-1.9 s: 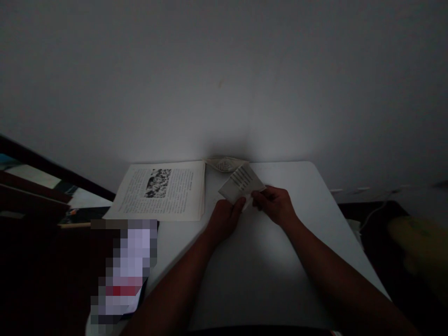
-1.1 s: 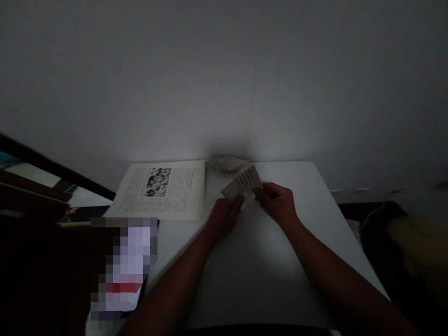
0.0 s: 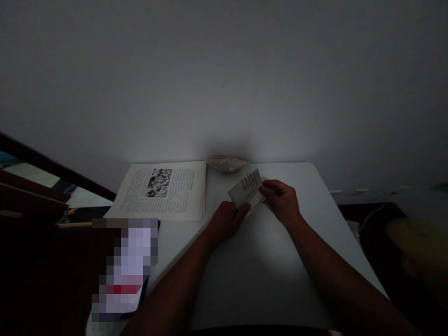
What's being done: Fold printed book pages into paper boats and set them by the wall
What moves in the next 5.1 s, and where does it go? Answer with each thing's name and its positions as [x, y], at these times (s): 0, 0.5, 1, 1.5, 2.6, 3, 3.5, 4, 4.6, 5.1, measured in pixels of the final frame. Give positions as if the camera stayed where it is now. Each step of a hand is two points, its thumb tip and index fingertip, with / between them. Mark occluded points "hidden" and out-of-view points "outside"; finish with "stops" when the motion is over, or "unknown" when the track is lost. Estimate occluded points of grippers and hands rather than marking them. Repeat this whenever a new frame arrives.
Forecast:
folded printed book page: [246, 189] [252, 202] [249, 197] [243, 199] [246, 209] [246, 211] [243, 220] [248, 224] [241, 213] [237, 204]
left hand: [250, 206]/[244, 220] [252, 215]/[250, 223] [250, 213]/[242, 225] [234, 193]/[232, 199] [234, 192]/[232, 203] [234, 192]/[235, 199] [236, 194]/[235, 203] [245, 201]/[245, 204] [234, 196]/[235, 197] [218, 186]/[221, 188]
right hand: [261, 189]/[260, 186] [261, 191]/[258, 187] [260, 192]/[261, 190] [255, 198]/[257, 195] [248, 203]/[247, 200] [249, 207]/[249, 203] [249, 207]/[246, 207] [249, 201]/[250, 205] [247, 200]/[248, 196] [250, 201]/[247, 193]

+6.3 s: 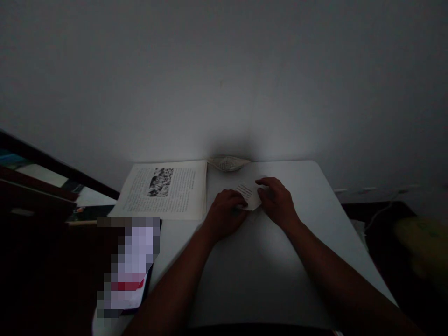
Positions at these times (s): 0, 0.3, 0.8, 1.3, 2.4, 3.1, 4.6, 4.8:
folded printed book page: [249, 195] [242, 192] [244, 204] [246, 208] [249, 211] stops
left hand: [245, 213]/[247, 206] [241, 203]/[241, 201] [234, 199]/[232, 193] [234, 201]/[229, 205] [241, 201]/[239, 199] [243, 201]/[242, 191] [246, 205]/[241, 191] [247, 204]/[241, 190]
right hand: [261, 191]/[255, 183] [255, 199]/[249, 193] [250, 195]/[249, 196] [251, 194]/[251, 196] [251, 193]/[253, 195] [251, 193]/[253, 194] [249, 199]/[248, 195] [249, 198]/[248, 194]

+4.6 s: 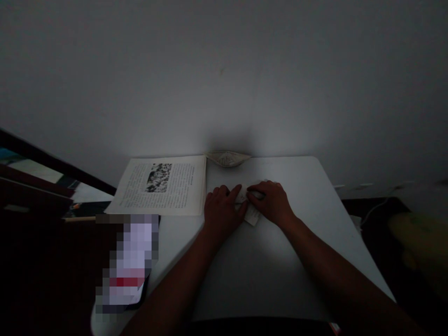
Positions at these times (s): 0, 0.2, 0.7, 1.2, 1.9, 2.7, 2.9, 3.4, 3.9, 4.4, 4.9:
left hand: [246, 201]/[241, 187] [247, 200]/[241, 186] [244, 200]/[236, 183] [238, 201]/[228, 176] [231, 203]/[222, 177] [230, 199]/[230, 188] [238, 200]/[235, 189] [241, 202]/[237, 188] [245, 198]/[242, 197] [243, 195]/[240, 194] [249, 200]/[242, 194]
right hand: [249, 194]/[248, 191] [248, 194]/[248, 190] [249, 194]/[248, 189] [249, 194]/[248, 191] [249, 194]/[248, 192] [249, 193]/[248, 191] [249, 193]/[248, 187] [250, 193]/[251, 184] [256, 195]/[260, 182] [257, 194]/[260, 195] [257, 192]/[261, 197]

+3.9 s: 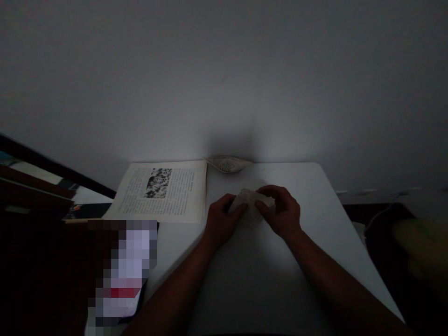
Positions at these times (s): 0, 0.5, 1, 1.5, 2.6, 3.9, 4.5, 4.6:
right hand: [256, 203]/[261, 190] [257, 202]/[260, 203] [258, 200]/[261, 205] [258, 199]/[261, 205] [251, 208]/[248, 202] [255, 201]/[254, 199] [259, 198]/[258, 202] [259, 198]/[258, 202]

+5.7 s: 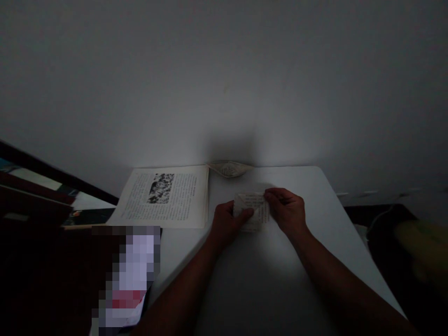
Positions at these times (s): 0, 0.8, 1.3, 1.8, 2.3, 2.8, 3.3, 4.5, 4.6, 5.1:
folded printed book page: [250, 210] [254, 211] [256, 216] [256, 218] [250, 205] [255, 191] stops
left hand: [253, 211]/[252, 208] [255, 210]/[253, 209] [257, 214]/[257, 210] [251, 207]/[251, 210] [235, 196]/[236, 202] [236, 197]/[236, 209] [234, 199]/[225, 181] [239, 196]/[239, 198] [240, 197]/[238, 198] [241, 199]/[239, 203]
right hand: [266, 196]/[265, 194] [257, 212]/[254, 204] [270, 195]/[267, 212] [260, 208]/[256, 208] [259, 212]/[256, 211] [255, 211]/[259, 214] [270, 197]/[269, 191] [273, 192]/[269, 196] stops

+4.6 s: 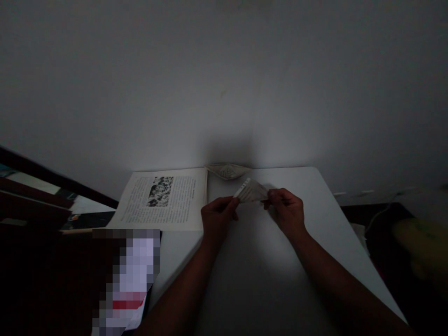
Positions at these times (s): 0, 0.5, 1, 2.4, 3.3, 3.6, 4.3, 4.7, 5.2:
folded printed book page: [251, 192] [250, 194] [252, 205] [250, 205] [250, 206] [249, 203] [246, 200] [242, 196] [240, 194]
left hand: [238, 199]/[236, 200] [239, 201]/[237, 205] [241, 203]/[236, 207] [240, 200]/[242, 213] [240, 201]/[240, 211] [238, 199]/[239, 207] [236, 198]/[237, 206] [232, 195]/[233, 205] [229, 194]/[230, 202]
right hand: [270, 193]/[266, 198] [267, 193]/[266, 199] [268, 198]/[274, 206] [257, 206]/[258, 214] [256, 207]/[257, 213] [257, 207]/[256, 215] [253, 210]/[255, 220] [250, 215]/[252, 222] [247, 217]/[252, 229]

